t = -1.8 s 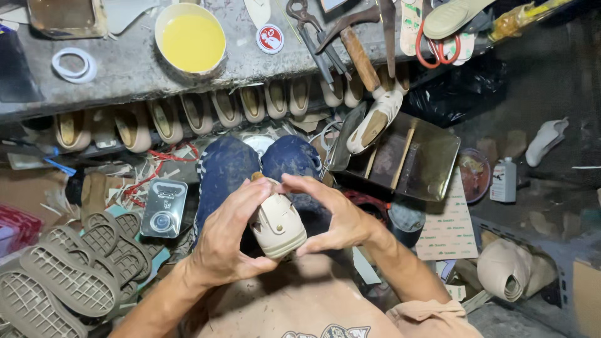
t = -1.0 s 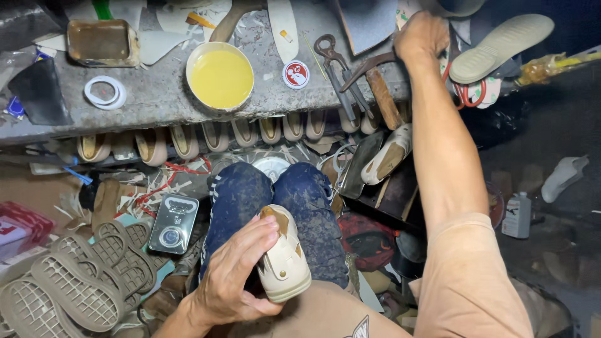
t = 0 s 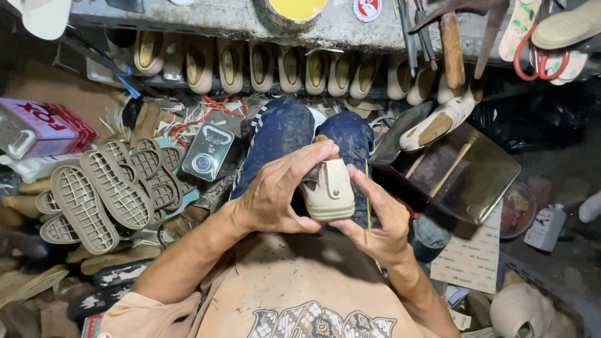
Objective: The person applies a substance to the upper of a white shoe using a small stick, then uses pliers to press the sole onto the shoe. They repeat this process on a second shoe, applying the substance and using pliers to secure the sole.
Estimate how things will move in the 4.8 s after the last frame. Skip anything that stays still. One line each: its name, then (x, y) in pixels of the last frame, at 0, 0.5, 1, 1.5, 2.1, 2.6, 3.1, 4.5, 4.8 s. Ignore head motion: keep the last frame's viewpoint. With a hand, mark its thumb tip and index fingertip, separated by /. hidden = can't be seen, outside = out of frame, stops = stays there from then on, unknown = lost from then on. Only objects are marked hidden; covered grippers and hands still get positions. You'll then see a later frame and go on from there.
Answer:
white shoe on a wooden last: (328, 186) (319, 198) (320, 186) (317, 187) (300, 177) (277, 169) (271, 174) stops
thin wooden applicator stick: (368, 197) (412, 216) (383, 244) (373, 233) (350, 222) (309, 304) (306, 217) (312, 193) (307, 197)
left hand: (336, 215)/(331, 148) (330, 249)/(320, 190) (329, 213)/(309, 149) (327, 216)/(308, 152) (306, 210)/(274, 144) (265, 213)/(226, 144) (254, 211)/(220, 153) (251, 216)/(227, 160) (249, 216)/(225, 162)
right hand: (328, 219)/(359, 173) (413, 219)/(405, 185) (390, 254)/(369, 237) (378, 236)/(361, 227) (356, 223)/(339, 218) (331, 314)/(323, 303) (309, 220)/(295, 217) (316, 193)/(301, 191) (306, 198)/(295, 195)

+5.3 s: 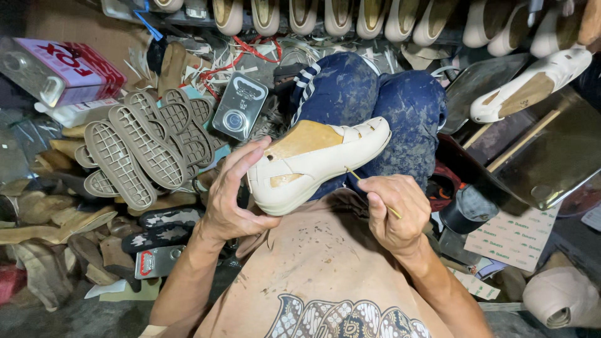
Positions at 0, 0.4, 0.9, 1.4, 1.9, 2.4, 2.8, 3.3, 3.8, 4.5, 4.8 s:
white shoe on a wooden last: (316, 161) (317, 161) (317, 161) (317, 161) (317, 160) (315, 161) (315, 161) (312, 160) (383, 170) (390, 182) (391, 191)
thin wooden applicator stick: (373, 192) (383, 190) (386, 187) (395, 185) (394, 183) (415, 170) (419, 165) (427, 154) (499, 182) (445, 202) (438, 208)
left hand: (285, 206)/(261, 149) (288, 209)/(263, 150) (289, 211)/(263, 153) (291, 209)/(263, 151) (293, 208)/(263, 152) (290, 208)/(260, 154) (288, 206)/(258, 152) (285, 202)/(256, 149) (316, 164)/(327, 96) (400, 243)/(407, 198) (400, 251)/(401, 207)
right hand: (372, 196)/(361, 186) (383, 194)/(369, 183) (388, 190)/(372, 182) (396, 187)/(381, 180) (396, 185)/(380, 177) (419, 170)/(400, 164) (425, 163)/(405, 158) (421, 163)/(407, 148) (440, 226)/(462, 185) (396, 227)/(419, 204) (391, 239)/(411, 217)

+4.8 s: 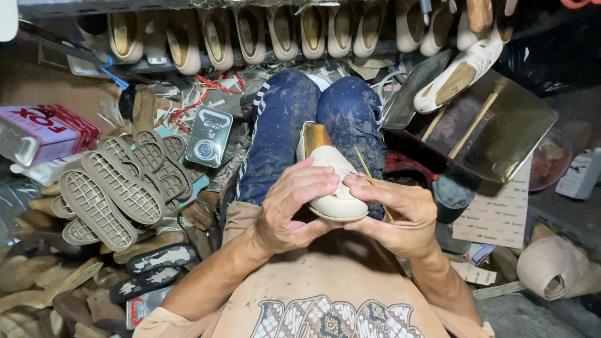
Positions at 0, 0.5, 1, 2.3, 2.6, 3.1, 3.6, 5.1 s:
white shoe on a wooden last: (329, 176) (343, 170) (340, 166) (328, 171) (318, 171) (297, 169) (277, 166) (277, 166)
thin wooden applicator stick: (374, 184) (437, 260) (399, 250) (389, 256) (381, 250) (378, 220) (311, 165) (324, 212)
left hand: (343, 225)/(336, 186) (388, 214)/(372, 161) (389, 216)/(384, 158) (338, 211)/(303, 164) (321, 213)/(281, 165) (281, 210)/(240, 164) (270, 207)/(243, 177) (264, 206)/(228, 183)
right hand: (341, 220)/(353, 196) (434, 279)/(424, 251) (388, 259)/(386, 237) (389, 268)/(374, 244) (381, 260)/(365, 240) (388, 243)/(370, 219) (290, 196)/(292, 170) (324, 219)/(306, 210)

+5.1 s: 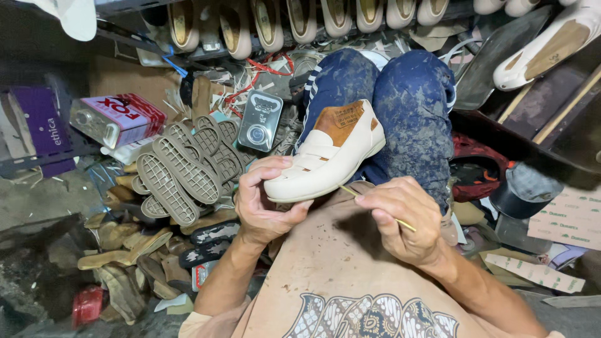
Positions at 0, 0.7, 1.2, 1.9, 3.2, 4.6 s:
white shoe on a wooden last: (327, 155) (325, 152) (311, 148) (322, 153) stops
thin wooden applicator stick: (377, 207) (381, 188) (358, 133) (338, 204) (380, 175) (413, 155)
left hand: (313, 196)/(277, 173) (300, 195)/(269, 172) (283, 189)/(262, 164) (286, 197)/(265, 174) stops
right hand: (378, 215)/(358, 203) (384, 190)/(363, 182) (347, 167)/(342, 130) (337, 210)/(320, 202) (380, 174)/(363, 169) (416, 150)/(396, 151)

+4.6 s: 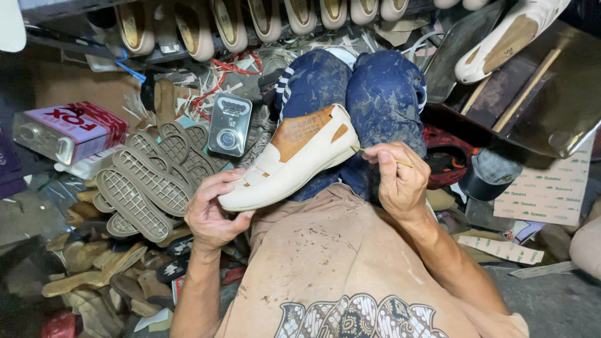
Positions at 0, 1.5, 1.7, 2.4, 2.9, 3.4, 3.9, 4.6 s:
white shoe on a wooden last: (294, 160) (290, 160) (290, 160) (294, 160) (339, 175) (283, 220) (246, 194) (298, 216)
thin wooden applicator stick: (383, 156) (392, 137) (392, 137) (358, 138) (420, 179) (350, 182) (324, 126) (380, 195)
left hand: (258, 208)/(233, 188) (250, 210)/(225, 190) (249, 209)/(225, 190) (251, 209)/(232, 192) (304, 180)/(285, 150) (299, 271)/(233, 212) (219, 249)/(145, 193) (326, 274)/(280, 207)
right hand: (386, 151)/(367, 153) (401, 128)/(380, 139) (401, 126)/(380, 137) (332, 177)/(351, 124) (361, 211)/(400, 175) (322, 227)/(331, 179) (322, 174)/(318, 148) (342, 244)/(353, 212)

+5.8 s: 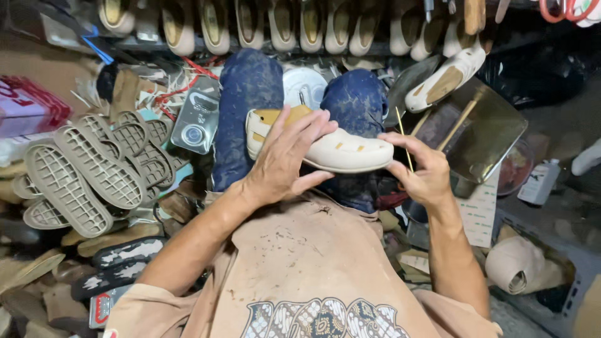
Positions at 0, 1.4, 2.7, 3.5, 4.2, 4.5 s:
white shoe on a wooden last: (321, 144) (224, 148) (235, 146) (243, 142) (251, 145) (258, 166)
thin wooden applicator stick: (405, 139) outside outside stops
dark metal pliers: (439, 8) (439, 8) outside outside (397, 142) (350, 201)
left hand: (334, 172)/(330, 117) (217, 148)/(199, 109) (220, 121)/(221, 108) (228, 115)/(230, 99) (266, 128)/(241, 94) (269, 161)/(251, 127)
right hand: (384, 160)/(388, 138) outside outside outside (377, 114)/(366, 88) (342, 191)/(347, 183)

